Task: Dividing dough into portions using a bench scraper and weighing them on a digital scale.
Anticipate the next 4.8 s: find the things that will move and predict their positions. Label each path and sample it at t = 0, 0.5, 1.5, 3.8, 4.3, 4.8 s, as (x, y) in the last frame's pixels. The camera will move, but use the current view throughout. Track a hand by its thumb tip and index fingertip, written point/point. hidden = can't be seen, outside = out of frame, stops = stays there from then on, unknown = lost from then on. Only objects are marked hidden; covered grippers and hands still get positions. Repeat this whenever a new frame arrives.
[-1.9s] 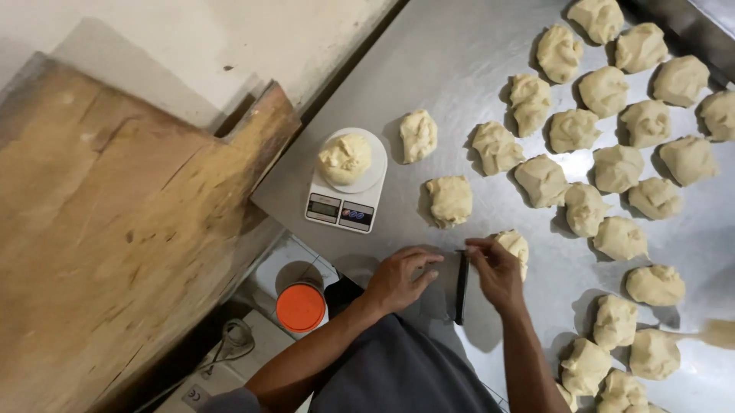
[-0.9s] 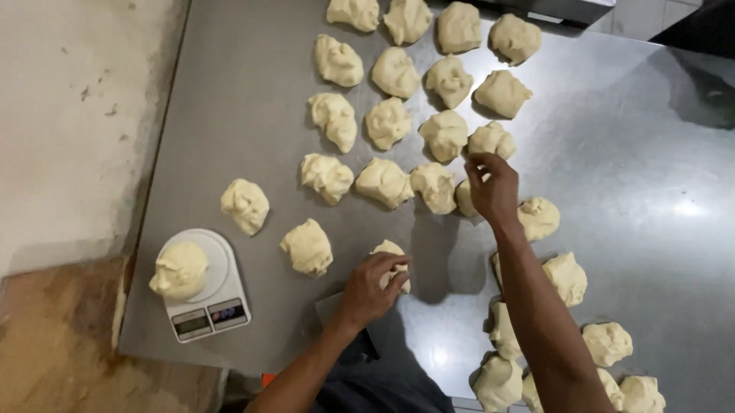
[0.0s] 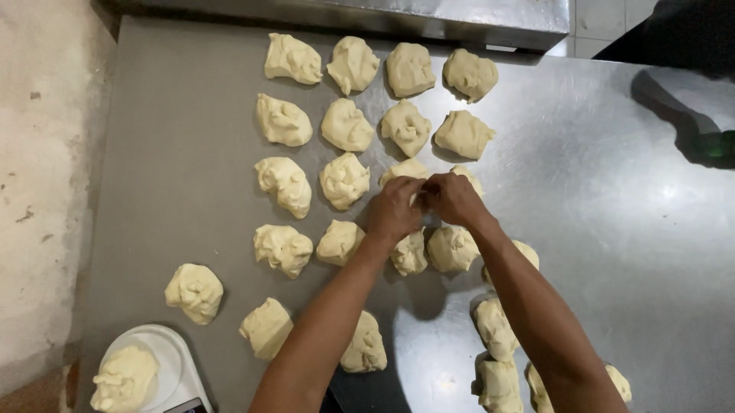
dough portion: (124, 379) (124, 379) (124, 379) (451, 383) outside outside
dough portion: (363, 343) (363, 343) (363, 343) outside outside outside
left hand: (420, 204)/(422, 181) (430, 188)/(421, 167) (254, 299)/(238, 275) (468, 386)/(471, 367) outside (488, 405)/(480, 384)
right hand: (425, 196)/(428, 192) (431, 144)/(435, 138) (353, 271)/(350, 277) outside outside (649, 346)/(670, 334)

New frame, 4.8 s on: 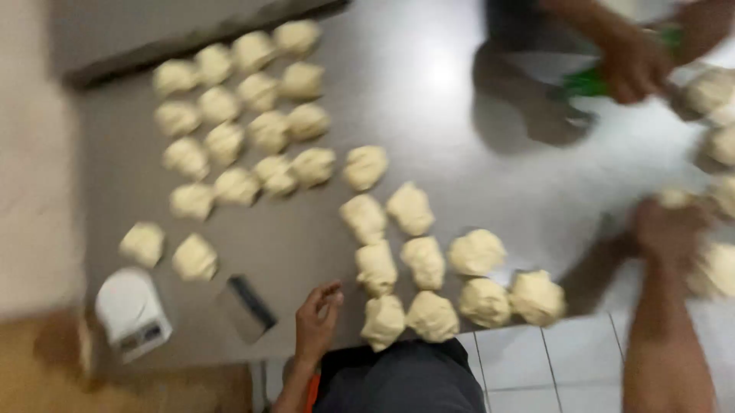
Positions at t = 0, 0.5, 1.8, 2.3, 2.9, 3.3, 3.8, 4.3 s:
bench scraper with black handle: (246, 307) (246, 307) (246, 307) (246, 307) (246, 307) (246, 307) (223, 257) (229, 219)
dough portion: (675, 201) hidden (717, 212) stops
dough portion: (142, 243) (142, 243) (364, 263) (692, 95) (731, 104) stops
dough portion: (195, 258) (195, 258) (709, 115) (731, 161) stops
left hand: (338, 305)/(337, 292) (197, 298)/(160, 282) (381, 254)/(386, 235) (708, 102)/(724, 84) (479, 261)/(482, 247) (269, 378)/(261, 369) outside outside
right hand: (554, 221)/(574, 201) (278, 310)/(264, 283) (681, 112)/(705, 99) (631, 316)/(648, 307) (603, 271)/(606, 261) (318, 322)/(313, 298) (218, 267)/(231, 251) (209, 268)/(202, 262)

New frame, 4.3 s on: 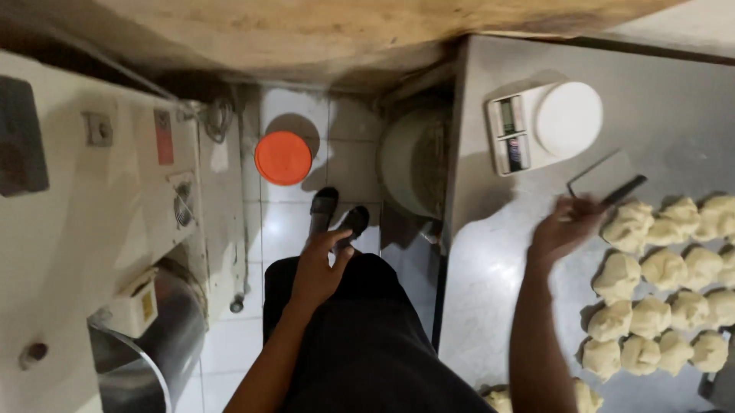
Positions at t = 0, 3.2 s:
right hand: (561, 199)/(573, 196) outside

